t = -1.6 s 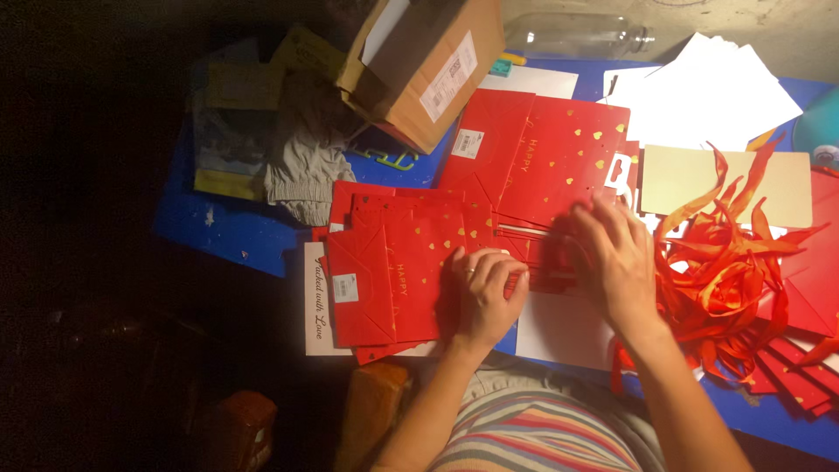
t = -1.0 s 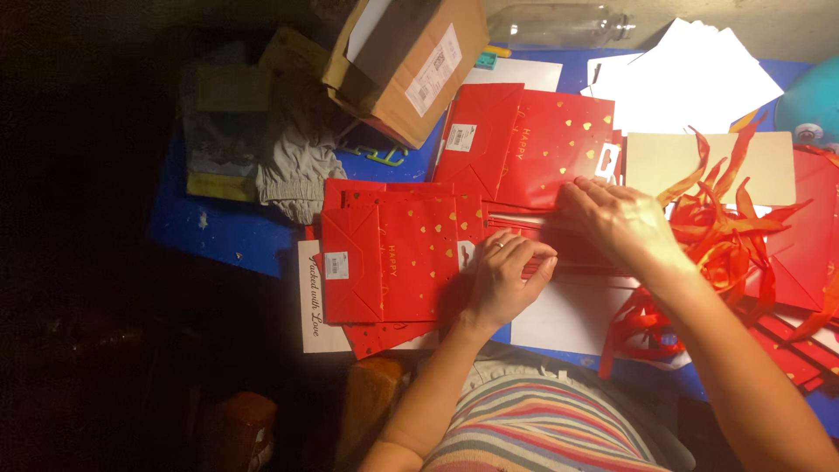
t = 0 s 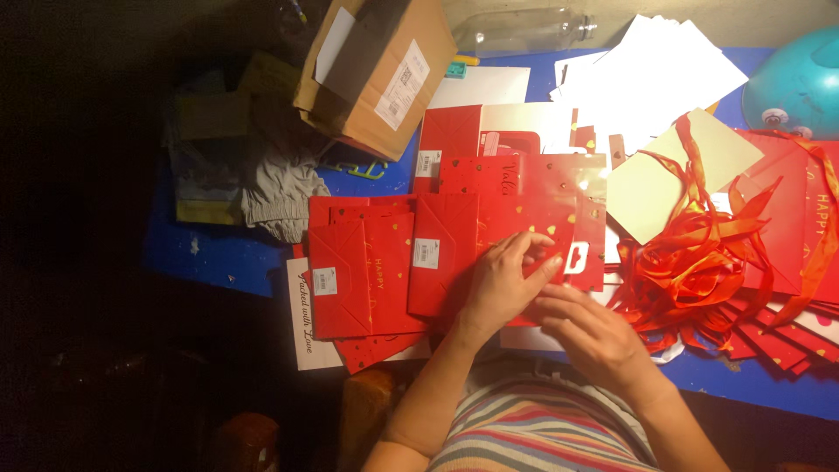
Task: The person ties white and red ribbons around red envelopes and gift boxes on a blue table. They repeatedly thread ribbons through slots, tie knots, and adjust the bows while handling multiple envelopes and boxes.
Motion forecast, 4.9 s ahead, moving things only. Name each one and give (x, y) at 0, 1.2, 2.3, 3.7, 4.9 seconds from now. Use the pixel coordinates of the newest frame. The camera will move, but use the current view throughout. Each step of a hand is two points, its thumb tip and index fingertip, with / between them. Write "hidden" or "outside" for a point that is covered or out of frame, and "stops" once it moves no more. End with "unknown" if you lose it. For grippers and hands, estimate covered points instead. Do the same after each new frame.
red gift bag with gold hearts: (492, 256) (490, 265) (401, 262) (385, 274) (385, 274)
red gift bag with gold hearts: (531, 197) (531, 197) (531, 197) (499, 217) (519, 246)
white satin ribbon: hidden hidden hidden (535, 245) (589, 249)
left hand: (558, 259)/(546, 242) (538, 269)/(533, 238) (564, 317)/(558, 290) (528, 243)/(533, 247) (571, 244)/(573, 234)
right hand: (551, 328)/(546, 318) (587, 265)/(584, 253) (518, 278)/(506, 245) (569, 268)/(567, 238) (608, 248)/(616, 210)

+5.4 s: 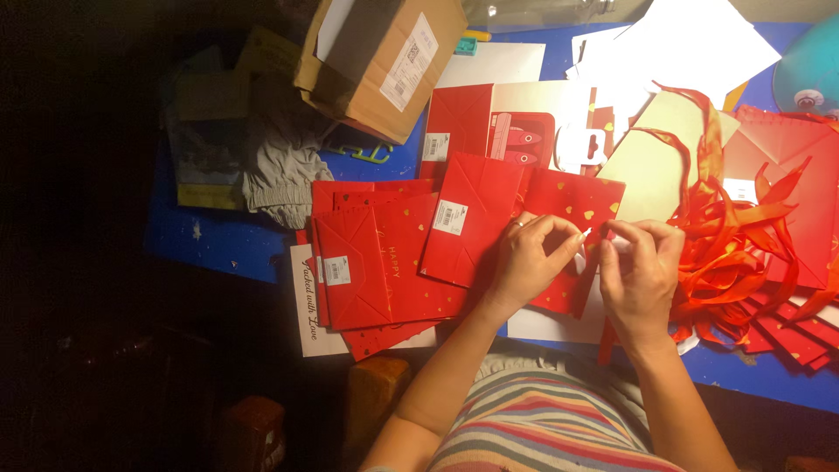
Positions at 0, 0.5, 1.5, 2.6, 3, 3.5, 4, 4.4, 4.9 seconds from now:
red gift bag with gold hearts: (519, 233) (518, 248) (517, 248) (515, 254) (520, 256) (515, 257) (523, 261) stops
white satin ribbon: (582, 246) (574, 270) (570, 262) (563, 261) (561, 256) (559, 260) (564, 259) stops
left hand: (580, 240)/(572, 237) (573, 258)/(567, 253) (580, 253)/(569, 244) (563, 244)/(556, 242) (577, 258)/(564, 245) (574, 258)/(565, 246) (566, 255)/(562, 238) (560, 242)/(555, 240) (564, 247)/(557, 247)
right hand: (608, 244)/(616, 225) (585, 264)/(581, 242) (583, 243)/(580, 238) (588, 253)/(584, 250) (591, 254)/(584, 252) (587, 258)/(581, 255) (594, 263)/(587, 259) (594, 261)/(585, 256) (597, 258)/(590, 249)

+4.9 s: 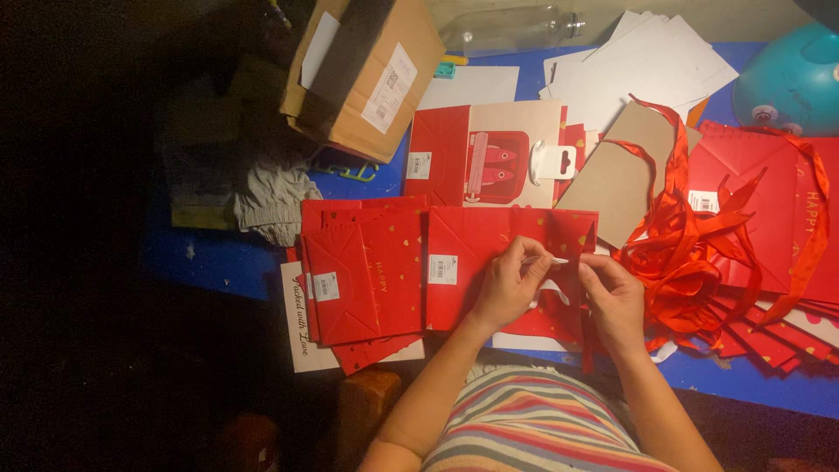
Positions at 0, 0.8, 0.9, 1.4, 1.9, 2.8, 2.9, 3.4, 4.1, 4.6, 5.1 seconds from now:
red gift bag with gold hearts: (510, 273) (511, 271) (510, 271) (511, 271) (512, 272) (499, 266) (492, 266) stops
white satin ribbon: (553, 271) (550, 272) (550, 277) (549, 283) (550, 277) (552, 295) (547, 294) (547, 295) (555, 284) (552, 290) (561, 269)
left hand: (549, 258)/(543, 258) (573, 271)/(561, 257) (572, 266)/(563, 261) (568, 265)/(561, 256) (568, 266)/(562, 254) (575, 295)/(558, 277) (560, 285)/(552, 272) (542, 274)/(532, 269) stops
right hand: (583, 268)/(576, 259) (584, 271)/(577, 260) (584, 270)/(578, 261) (583, 268)/(581, 261) (583, 264)/(579, 259) (597, 270)/(576, 259) (588, 274)/(567, 265) (553, 297)/(554, 281) (575, 278)/(571, 270) (560, 292)/(562, 277) (553, 291)/(554, 269)

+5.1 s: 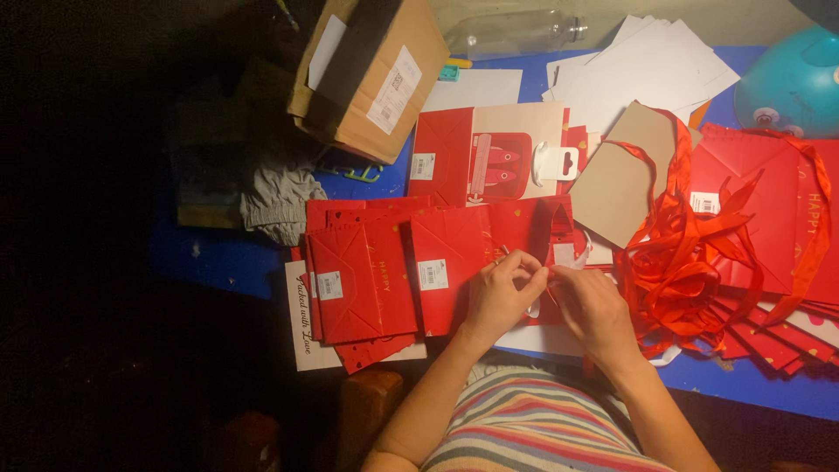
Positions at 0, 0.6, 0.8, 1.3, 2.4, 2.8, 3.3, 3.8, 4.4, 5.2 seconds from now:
white satin ribbon: (564, 271) (581, 265) (579, 264) (578, 272) (588, 283) (596, 273) (604, 270) (602, 277) stops
left hand: (545, 271)/(535, 271) (550, 273)/(540, 274) (561, 281)/(543, 280) (571, 300)/(540, 291) (547, 282)/(535, 281) (550, 284)/(536, 282) (546, 287)/(533, 278) (547, 297)/(541, 286) (545, 296)/(542, 290) (553, 289)/(537, 286)
right hand: (556, 293)/(556, 270) (558, 292)/(556, 279) (568, 292)/(569, 279) (578, 289)/(574, 283) (578, 295)/(572, 271) (579, 286)/(586, 274) (555, 297)/(557, 286) (563, 294)/(561, 282) stops

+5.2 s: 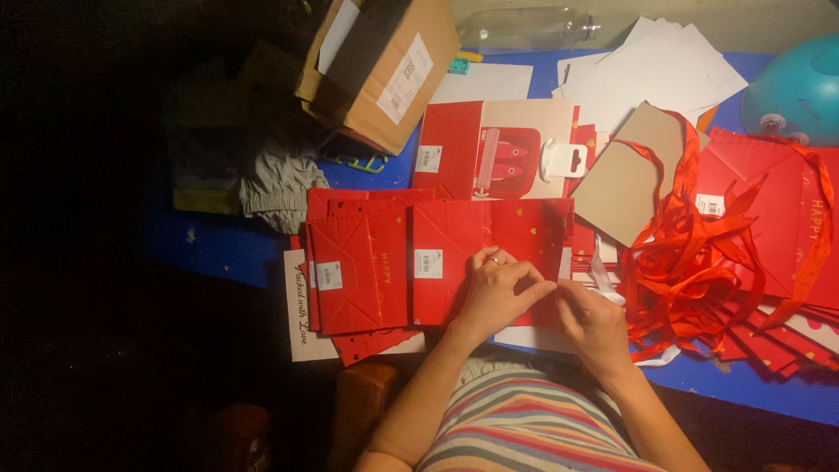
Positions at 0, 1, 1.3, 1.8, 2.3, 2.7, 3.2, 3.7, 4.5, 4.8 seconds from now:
red gift bag with gold hearts: (493, 264) (493, 264) (492, 265) (495, 265) (423, 249) (403, 259) stops
cream and red printed gift bag: (494, 151) (494, 151) (494, 151) (494, 151) (494, 151) (494, 151) (494, 159) (559, 157) (502, 245) (505, 242)
white satin ribbon: (602, 278) (603, 278) (615, 270) (679, 235) stops
left hand: (553, 288)/(536, 285) (548, 298)/(540, 293) (557, 303)/(541, 294) (559, 296)/(547, 291) (558, 314)/(550, 308) (546, 221)/(539, 213) (542, 176)/(536, 175) (573, 243)/(572, 231) (560, 255)/(561, 247) (563, 265)/(562, 262)
right hand: (561, 299)/(559, 282) (566, 304)/(562, 282) (637, 265)/(631, 248) (568, 276)/(580, 265) (542, 254)/(538, 238) (573, 248)/(565, 231) (576, 254)/(575, 227) (566, 255)/(574, 236) (592, 276)/(585, 246) (574, 278)/(570, 251)

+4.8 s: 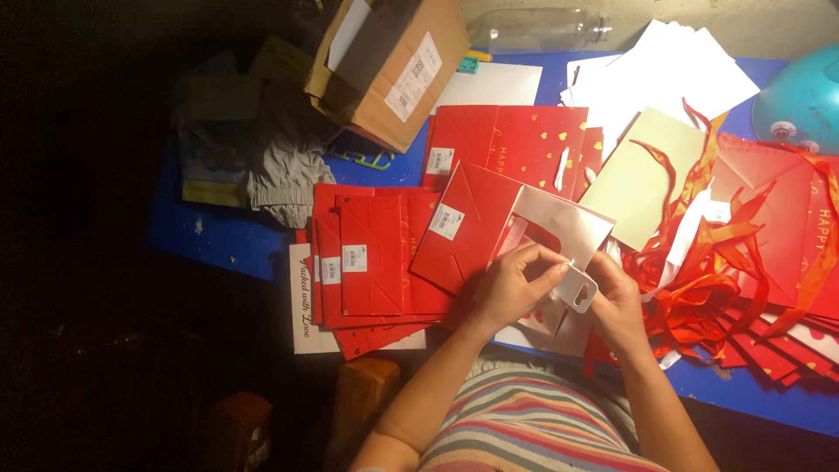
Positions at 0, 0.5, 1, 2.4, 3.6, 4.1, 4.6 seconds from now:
left hand: (566, 267)/(565, 264) (546, 266)/(548, 264) (563, 272)/(550, 243) (574, 265)/(564, 245) (573, 259)/(569, 251) (562, 259)/(556, 256) (566, 293)/(562, 269)
right hand: (577, 281)/(574, 253) (588, 264)/(583, 272) (589, 271)/(578, 265) (583, 269)/(576, 264) (584, 268)/(579, 253) (583, 265)/(581, 256) (598, 264)/(587, 256)

